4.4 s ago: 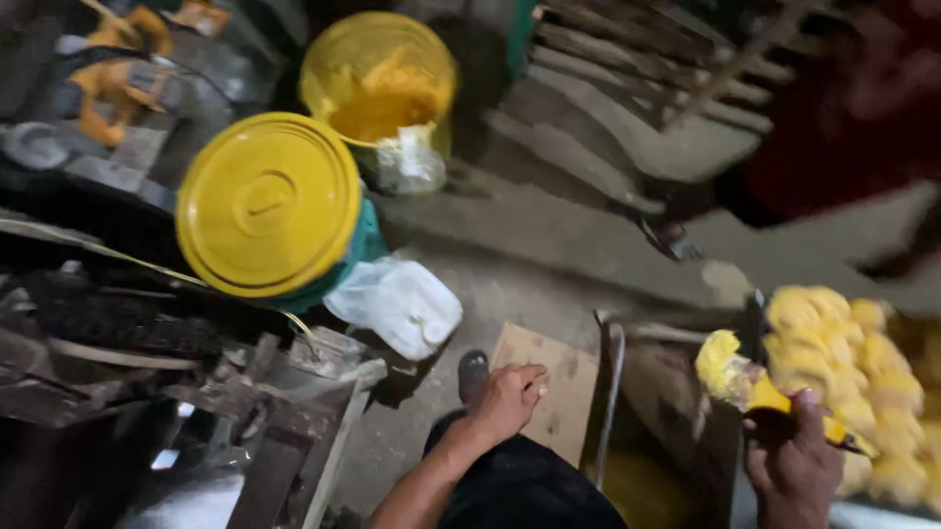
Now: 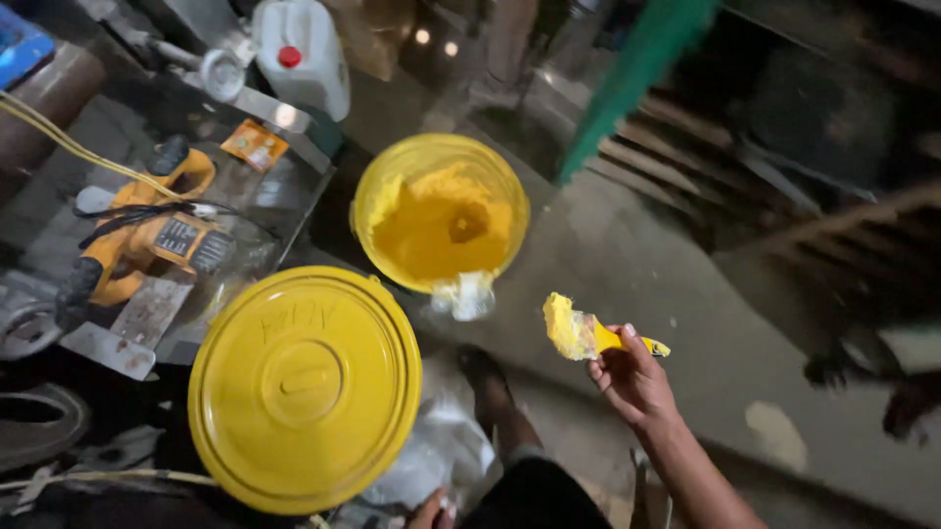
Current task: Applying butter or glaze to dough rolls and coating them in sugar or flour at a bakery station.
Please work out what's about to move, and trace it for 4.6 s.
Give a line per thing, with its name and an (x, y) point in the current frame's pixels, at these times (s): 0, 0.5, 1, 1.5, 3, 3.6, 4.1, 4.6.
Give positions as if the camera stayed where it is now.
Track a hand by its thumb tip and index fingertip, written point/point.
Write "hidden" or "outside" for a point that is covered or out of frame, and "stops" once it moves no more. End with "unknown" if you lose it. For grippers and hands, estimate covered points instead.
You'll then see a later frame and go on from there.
yellow-handled pastry brush: (597, 336) (681, 404) outside outside outside outside outside outside
left hand: (456, 501)/(447, 478) (506, 435)/(504, 414) (669, 446)/(668, 424) outside outside outside outside outside
right hand: (631, 329)/(612, 333) (725, 409)/(702, 404) outside outside outside outside outside outside

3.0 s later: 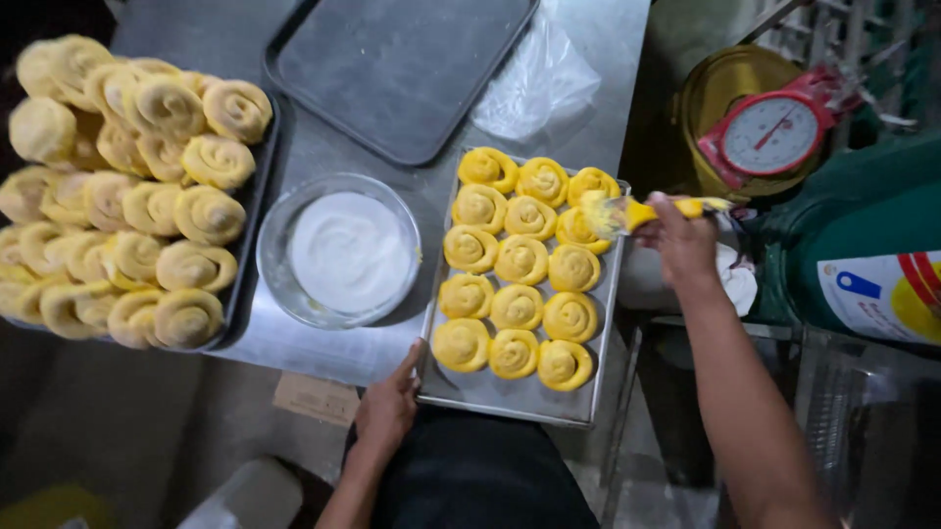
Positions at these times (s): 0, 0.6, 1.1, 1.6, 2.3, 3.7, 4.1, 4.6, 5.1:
yellow-handled pastry brush: (635, 215) (625, 224) (619, 217) (596, 216) (623, 238) (592, 187) (594, 180) (626, 159) (636, 214)
right hand: (657, 201)/(654, 204) (610, 223)/(622, 221) (596, 217)/(606, 214) (592, 216)/(603, 214) (612, 230)/(628, 225) (583, 174)/(600, 180) (580, 173)/(598, 171) (619, 142)/(633, 155) (629, 197)/(637, 207)

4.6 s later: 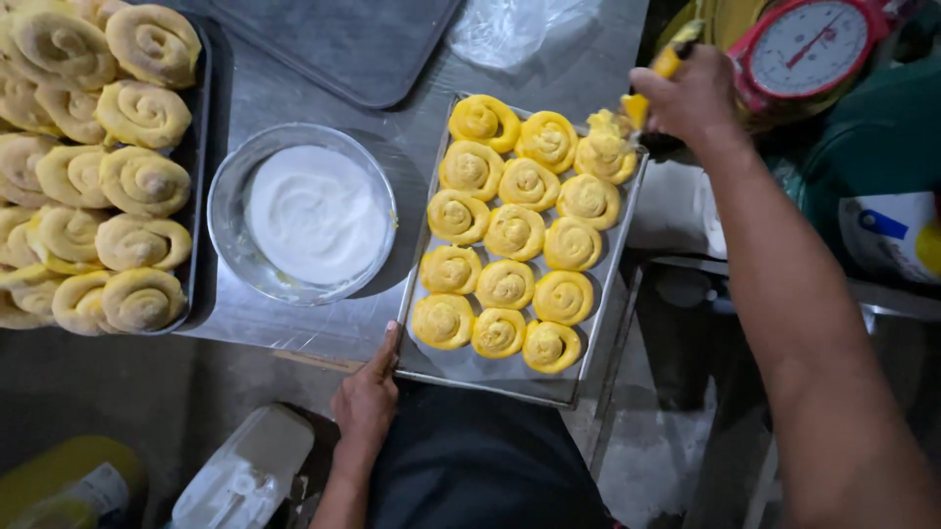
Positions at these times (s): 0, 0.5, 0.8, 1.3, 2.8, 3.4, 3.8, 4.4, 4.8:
yellow-handled pastry brush: (641, 103) (647, 177) (661, 126) (590, 140) (522, 92) (575, 150) (544, 96) (520, 218) (532, 83)
right hand: (634, 80)/(651, 97) (640, 155)/(649, 167) (649, 114)/(669, 122) (589, 120)/(599, 129) (515, 116)/(535, 100) (561, 144)/(575, 147) (525, 94)/(547, 93) (524, 201)/(529, 197) (513, 72)/(535, 71)

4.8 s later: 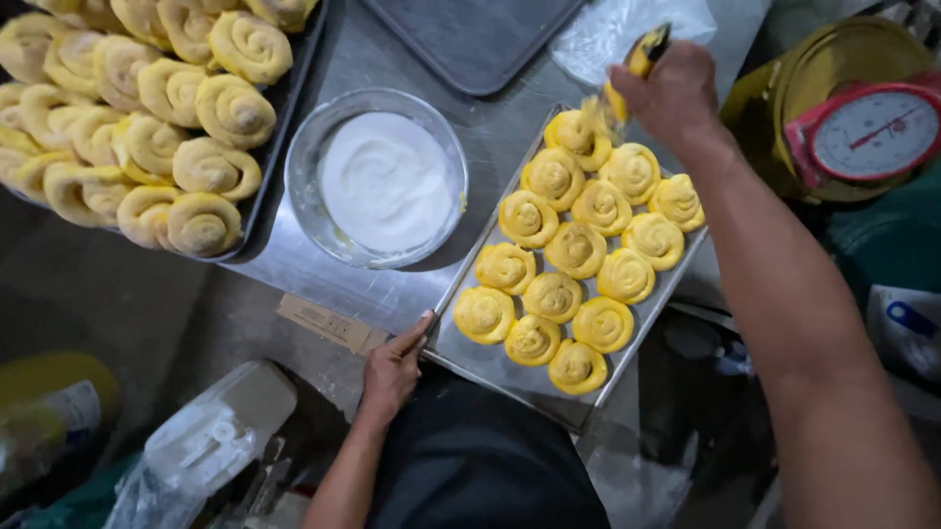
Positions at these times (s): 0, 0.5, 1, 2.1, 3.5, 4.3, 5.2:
yellow-handled pastry brush: (620, 91) (565, 91) (628, 89) (610, 102) (538, 243) (585, 353) (565, 357)
right hand: (604, 76)/(626, 80) (557, 65)/(585, 71) (631, 58)/(644, 70) (588, 106)/(611, 106) (508, 244)/(525, 243) (553, 352)/(564, 349) (550, 352)/(563, 352)

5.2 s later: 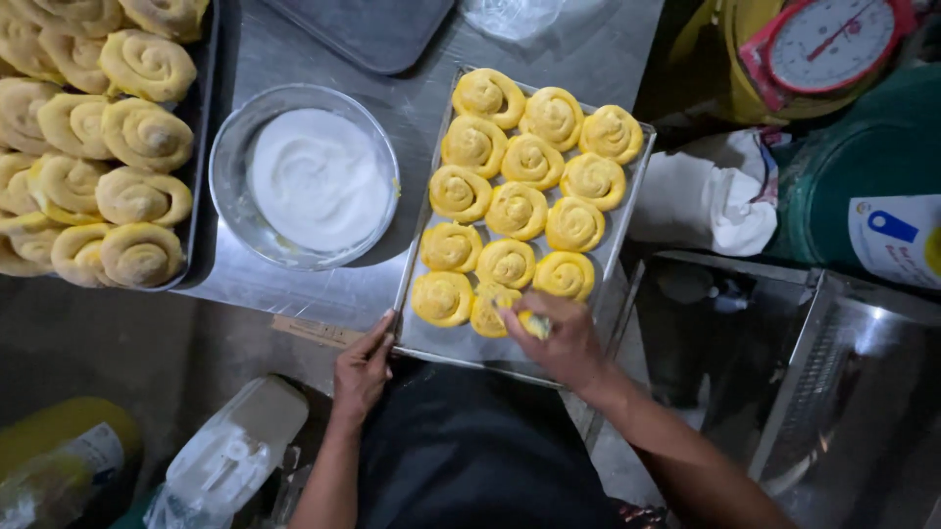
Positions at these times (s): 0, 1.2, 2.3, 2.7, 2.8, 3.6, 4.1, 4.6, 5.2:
yellow-handled pastry brush: (522, 317) (580, 324) (684, 167) (691, 132) (682, 128) (652, 103) (598, 49) (502, 57) (479, 264)
right hand: (507, 315)/(520, 313) (569, 330)/(577, 328) (660, 163)/(672, 170) (689, 118)/(696, 134) (684, 110)/(690, 129) (651, 84)/(667, 93) (594, 24)/(602, 39) (496, 35)/(513, 45) (463, 264)/(475, 257)

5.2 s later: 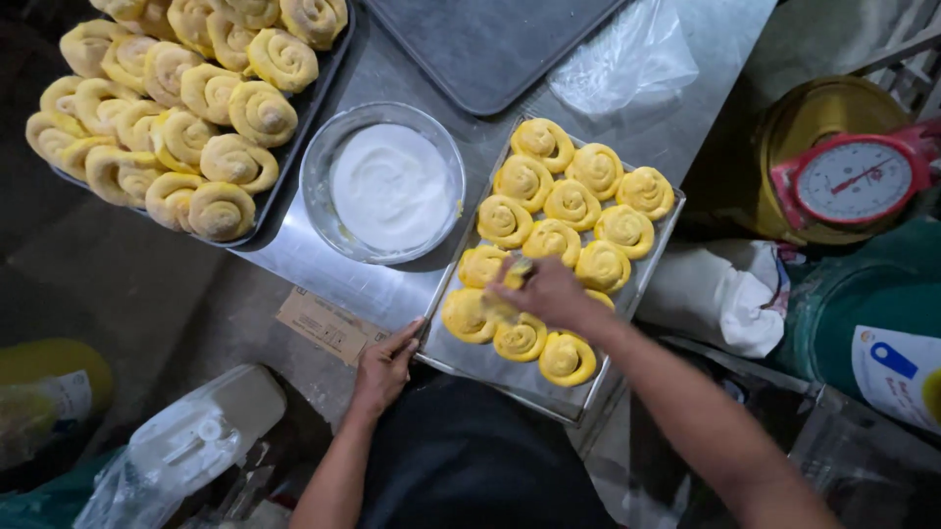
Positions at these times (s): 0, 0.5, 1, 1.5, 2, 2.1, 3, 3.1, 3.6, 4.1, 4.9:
yellow-handled pastry brush: (509, 285) (548, 343) (583, 316) (654, 263) (668, 126) (647, 110) (521, 45) stops
yellow spiral dough roll: (541, 145) (541, 145) (541, 145) (541, 145) (541, 145) (541, 145) (541, 145) (541, 145) (541, 145) (527, 150) (528, 163)
yellow spiral dough roll: (594, 169) (594, 169) (594, 169) (594, 169) (594, 169) (594, 169) (594, 169) (594, 169) (594, 169) (580, 157) (577, 190)
left hand: (416, 346)/(418, 321) (415, 347)/(417, 323) (418, 346)/(421, 322) (416, 347)/(418, 321) (405, 350)/(401, 317) (390, 347)/(384, 313) (309, 281)/(313, 261) (318, 263)/(323, 243) (462, 127)/(478, 101) (548, 112)/(550, 108) (539, 170)/(536, 170)
right hand: (494, 282)/(505, 279) (535, 338)/(541, 332) (583, 308)/(588, 311) (674, 254)/(663, 255) (721, 118)/(688, 128) (692, 98)/(659, 108) (564, 52)/(544, 73) (584, 68)/(568, 89) (605, 134)/(622, 119) (609, 130)/(605, 110) (577, 207)/(578, 186)

